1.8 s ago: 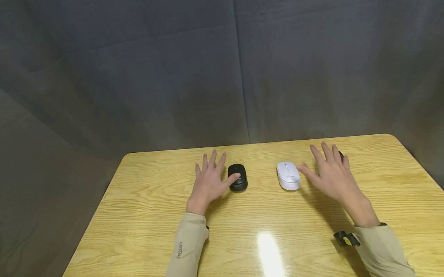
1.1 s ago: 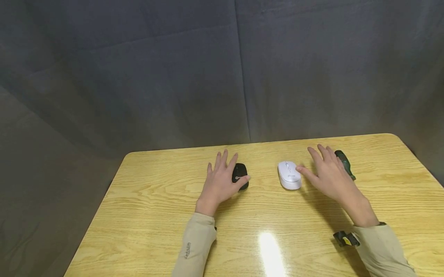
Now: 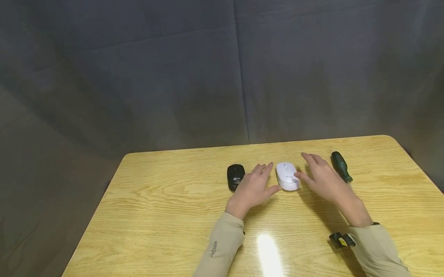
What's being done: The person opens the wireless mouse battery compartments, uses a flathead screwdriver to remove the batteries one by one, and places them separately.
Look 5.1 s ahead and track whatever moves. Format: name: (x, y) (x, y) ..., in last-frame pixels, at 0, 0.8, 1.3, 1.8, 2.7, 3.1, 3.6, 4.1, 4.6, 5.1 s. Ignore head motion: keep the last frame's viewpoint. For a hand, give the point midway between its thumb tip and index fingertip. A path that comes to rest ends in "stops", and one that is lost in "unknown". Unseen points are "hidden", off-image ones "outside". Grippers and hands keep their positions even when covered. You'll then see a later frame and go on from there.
right hand: (295, 161) (291, 166) (286, 172) (287, 175) unknown

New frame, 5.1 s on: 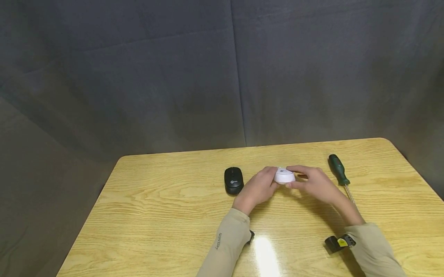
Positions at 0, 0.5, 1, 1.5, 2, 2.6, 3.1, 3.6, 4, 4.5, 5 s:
white battery cover: hidden (286, 168) (288, 161) (288, 161) (288, 162) (293, 157) (307, 150) (308, 158) (310, 165) (311, 176) (313, 180)
left hand: (276, 173) (276, 170) (280, 168) (279, 165) (280, 169) (282, 171) (282, 171) (279, 167) (277, 164) stops
right hand: (284, 174) (286, 166) (287, 162) (287, 162) (287, 162) (291, 160) (300, 155) (305, 157) (308, 162) (306, 172) (310, 176)

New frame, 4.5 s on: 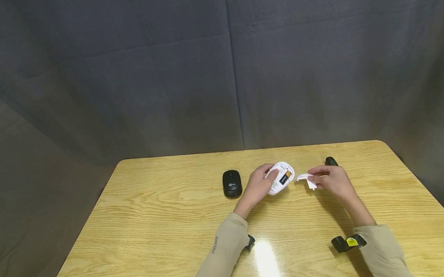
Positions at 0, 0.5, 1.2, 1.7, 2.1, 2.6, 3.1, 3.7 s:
green-handled screwdriver: (332, 162) (332, 162) (332, 162) (332, 162) (332, 162) (341, 184) (340, 182) (336, 162)
right hand: (304, 174) (307, 178) (311, 175) (331, 165) (336, 172) (330, 180) (330, 180) (327, 155)

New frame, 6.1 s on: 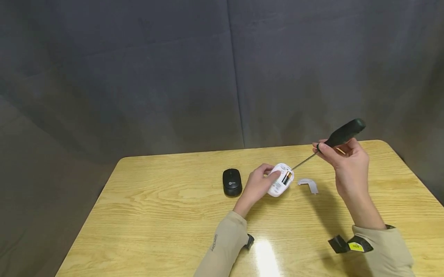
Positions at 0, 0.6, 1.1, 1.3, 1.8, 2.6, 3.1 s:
green-handled screwdriver: (322, 147) (320, 150) (315, 150) (314, 151) (308, 152) (331, 146) (331, 149)
right hand: (319, 142) (316, 143) (310, 144) (308, 146) (298, 149) (322, 139) (323, 142)

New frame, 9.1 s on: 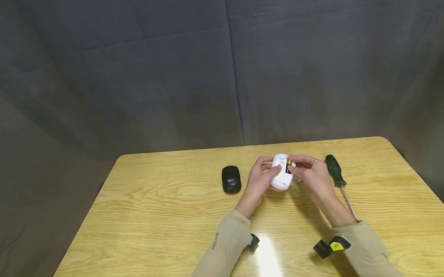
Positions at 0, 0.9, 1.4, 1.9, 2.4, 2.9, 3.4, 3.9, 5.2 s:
white wireless mouse: (282, 172) (283, 171) (282, 172) (281, 172) (281, 173) (281, 174) (281, 178) (280, 179) (279, 183)
black and gold battery: (289, 165) (288, 164) (291, 163) (299, 161) (300, 165) (302, 165) (304, 171) (304, 178) (306, 191)
left hand: (276, 162) (276, 161) (276, 161) (274, 163) (274, 164) (276, 165) (276, 168) (275, 170) (271, 173)
right hand: (286, 161) (285, 156) (290, 152) (296, 151) (295, 153) (296, 154) (294, 161) (294, 167) (294, 183)

